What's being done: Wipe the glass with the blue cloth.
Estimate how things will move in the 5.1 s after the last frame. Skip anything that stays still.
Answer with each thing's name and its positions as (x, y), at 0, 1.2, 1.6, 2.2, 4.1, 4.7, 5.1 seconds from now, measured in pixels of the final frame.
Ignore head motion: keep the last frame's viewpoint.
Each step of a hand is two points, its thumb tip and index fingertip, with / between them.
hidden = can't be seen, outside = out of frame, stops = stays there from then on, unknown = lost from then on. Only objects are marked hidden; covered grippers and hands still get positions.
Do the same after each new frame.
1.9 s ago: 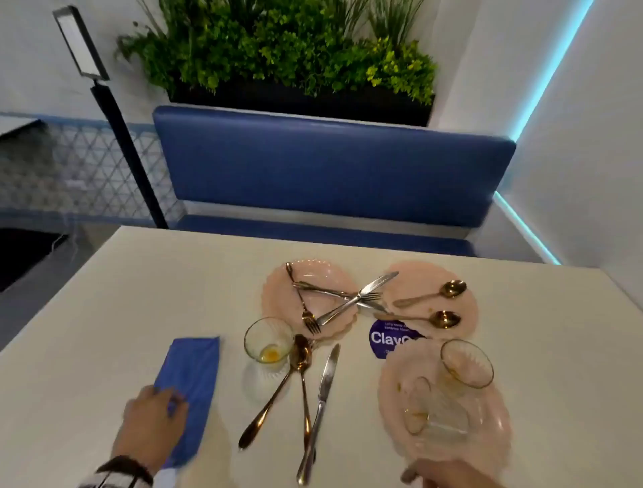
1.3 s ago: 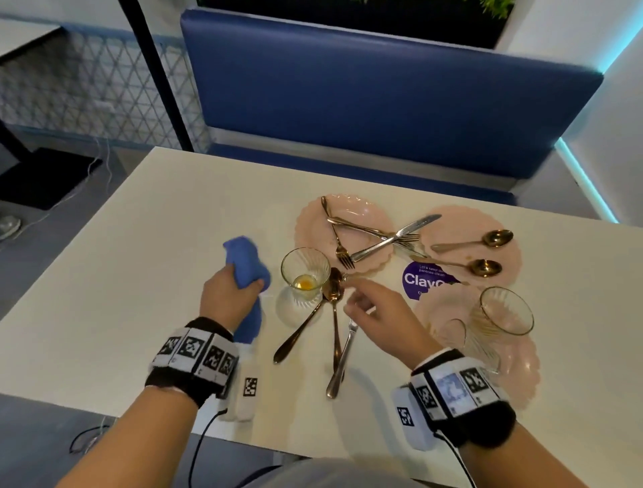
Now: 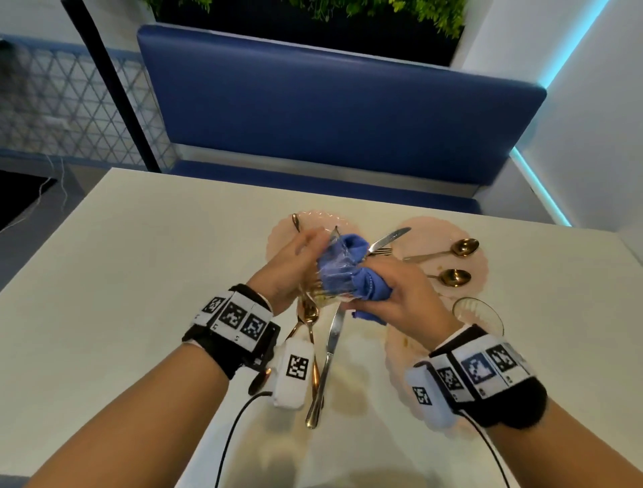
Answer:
blue cloth: (358, 274) (381, 289) (371, 286) (376, 260) (542, 337) (500, 319) (452, 311)
ribbed gold-rimmed glass: (330, 270) (381, 263) (375, 260) (344, 264) (259, 278) stops
ribbed gold-rimmed glass: hidden hidden hidden hidden (453, 366) (471, 325) (462, 284)
left hand: (339, 236)/(345, 238) (374, 214)/(372, 241) (360, 213)/(369, 236) (361, 236)/(376, 250) (440, 401)/(433, 321) (471, 337)/(476, 274) (434, 249)/(457, 285)
right hand: (338, 306)/(341, 276) (355, 286)/(349, 255) (341, 298)/(347, 264) (354, 264)/(365, 227) (566, 309)/(549, 331) (485, 344)/(477, 299) (435, 337)/(431, 295)

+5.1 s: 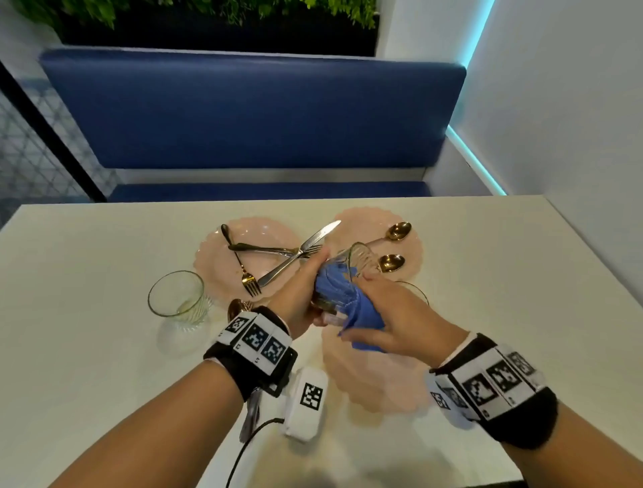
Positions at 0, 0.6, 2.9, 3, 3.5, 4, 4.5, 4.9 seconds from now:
blue cloth: (350, 302) (303, 289) hidden hidden hidden (474, 302) (387, 295) (320, 302)
ribbed gold-rimmed glass: (347, 274) (303, 261) (114, 313) stops
ribbed gold-rimmed glass: (413, 295) (413, 295) (413, 295) (413, 295) (413, 295) (408, 304) (363, 294) (322, 260)
left hand: (330, 242)/(360, 273) (288, 222)/(316, 271) (142, 320)/(92, 309) (146, 318)/(91, 305) (349, 325)/(320, 263) (419, 329)/(398, 264) (386, 294)/(372, 245) (312, 214)/(321, 222)
right hand: (332, 331)/(331, 288) (298, 304)/(292, 285) unknown

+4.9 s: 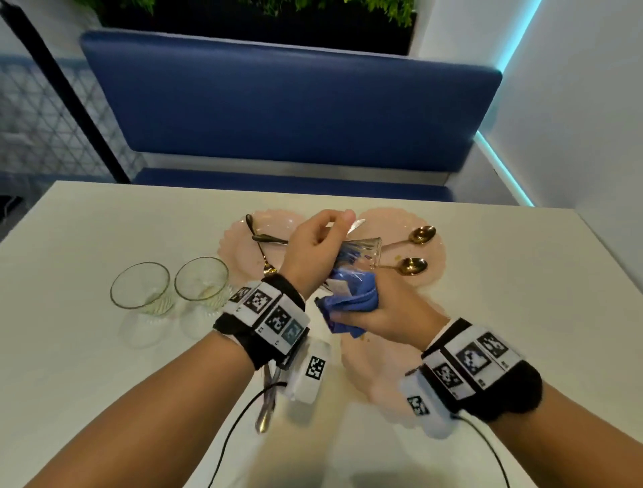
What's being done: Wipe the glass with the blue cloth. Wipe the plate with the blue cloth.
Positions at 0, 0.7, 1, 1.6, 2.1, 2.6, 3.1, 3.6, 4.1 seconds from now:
blue cloth: (350, 299) (276, 283) (264, 268) (259, 280) (284, 262) (355, 253) (468, 326) (385, 327) (449, 339)
ribbed gold-rimmed glass: (354, 258) (275, 247) (268, 245) (231, 297) (158, 337) (142, 346) stops
pink scalloped plate: (390, 357) (390, 357) (390, 357) (390, 357) (390, 357) (390, 357) (399, 347) (407, 323) (405, 321)
left hand: (349, 210)/(356, 219) (258, 207)/(275, 226) (243, 203)/(276, 236) (244, 255)/(269, 269) (171, 365)/(135, 307) (189, 329)/(152, 298) (350, 323)/(343, 337) (357, 288)/(372, 303) (358, 280)/(367, 290)
right hand: (324, 312)/(326, 298) (257, 289)/(252, 264) (252, 292)/(247, 255) (225, 251)/(243, 252) (309, 237)/(280, 231) (392, 234)/(360, 233) (475, 318)/(456, 278) (373, 367)/(361, 330) (440, 341)/(432, 326)

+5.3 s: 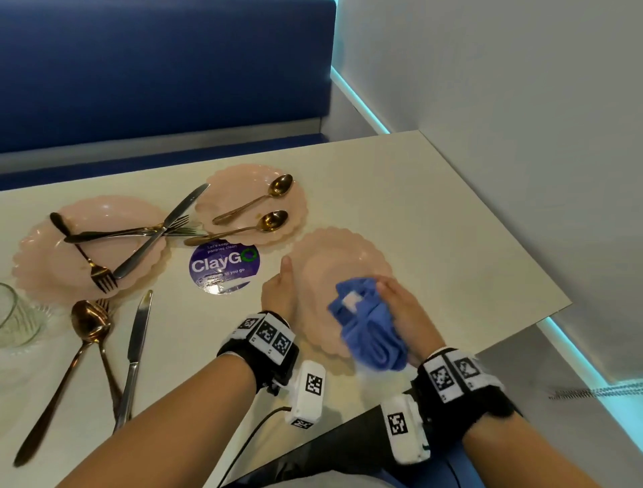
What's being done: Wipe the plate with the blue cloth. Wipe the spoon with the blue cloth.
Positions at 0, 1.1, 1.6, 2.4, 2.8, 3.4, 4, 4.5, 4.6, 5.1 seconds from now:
blue cloth: (368, 324) hidden hidden (140, 326) (145, 306) (173, 272) (179, 281) (147, 348) (146, 361) (215, 283)
pink scalloped plate: (337, 290) (348, 299) stops
large gold spoon: (101, 347) (101, 347) (76, 366) (23, 378) (52, 348) (46, 323) (50, 327) outside outside (23, 382)
left hand: (281, 256)/(295, 276) (113, 367)/(101, 376) (99, 365)/(99, 382) (74, 358)/(81, 362) (111, 336)/(122, 336) (118, 312)/(127, 317) (146, 327)/(158, 346) (140, 297)/(153, 297) (141, 302)/(153, 304) (176, 333)/(181, 342)

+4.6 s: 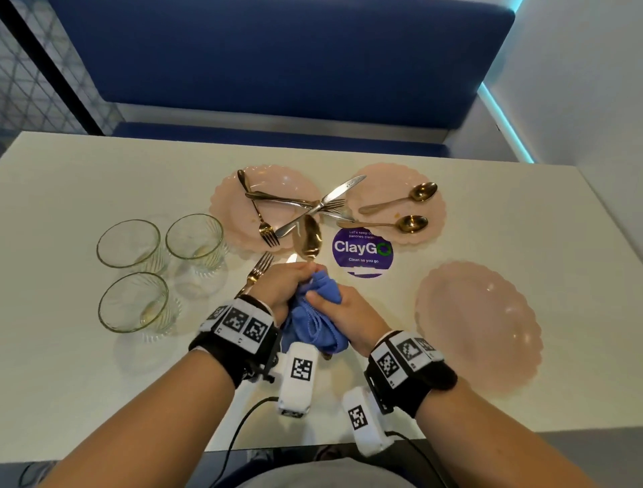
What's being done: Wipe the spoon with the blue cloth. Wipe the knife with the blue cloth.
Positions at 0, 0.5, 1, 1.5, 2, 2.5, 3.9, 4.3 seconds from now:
blue cloth: (313, 316) (386, 270) (380, 254) (353, 268) (329, 294) (318, 245) (328, 278) (335, 276)
large gold spoon: (312, 272) (323, 309) (311, 345) stops
silver table knife: (291, 260) (291, 260) (285, 291) (273, 311) (279, 292) (288, 277) (320, 225) (322, 227)
left hand: (315, 265)/(327, 270) (324, 299)/(325, 308) (309, 306)/(300, 308) (269, 322)/(260, 321) (293, 300)/(286, 303) (301, 278)/(296, 271) (332, 229)/(345, 234) (320, 218)/(332, 224)
right hand: (305, 293)/(301, 294) (410, 242)/(387, 235) (414, 232)/(385, 225) (381, 243)/(354, 240) (347, 265)/(327, 266) (324, 222)/(321, 223) (320, 256)/(316, 255) (324, 258)/(319, 257)

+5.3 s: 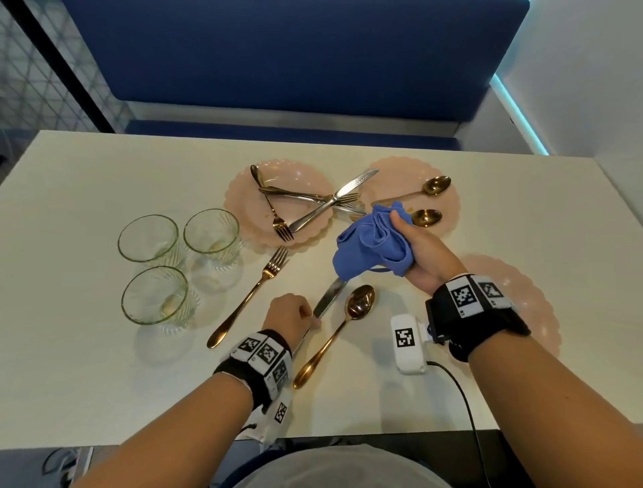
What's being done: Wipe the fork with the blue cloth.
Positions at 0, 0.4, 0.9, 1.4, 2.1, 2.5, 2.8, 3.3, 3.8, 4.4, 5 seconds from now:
blue cloth: (374, 244) (358, 251) (342, 273) (347, 246) (385, 231) (354, 254) (330, 291) (412, 240) (424, 218) (402, 219) (357, 190)
gold fork: (249, 296) (252, 291) (278, 291) (324, 263) (371, 258) (374, 210) (319, 228) (302, 284) (309, 309) stops
silver table knife: (334, 200) (334, 200) (334, 200) (334, 200) (334, 200) (334, 200) (334, 200) (334, 200) (334, 200) (332, 190) (368, 191)
left hand: (321, 319)/(310, 319) (254, 292)/(246, 293) (278, 293)/(277, 296) (334, 260)/(331, 265) (347, 279)/(355, 292) (321, 249)/(325, 252) (328, 226)/(338, 237) (313, 292)/(304, 283) (328, 236)/(325, 237) (324, 211)/(326, 212) (352, 213)/(356, 219)
right hand: (390, 211)/(370, 209) (372, 220)/(355, 220) (352, 247)/(339, 249) (345, 225)/(351, 221) (401, 210)/(394, 206) (356, 234)/(353, 227) (312, 274)/(312, 271) (433, 213)/(416, 204) (462, 194)/(437, 187) (415, 205)/(400, 201) (368, 170)/(359, 183)

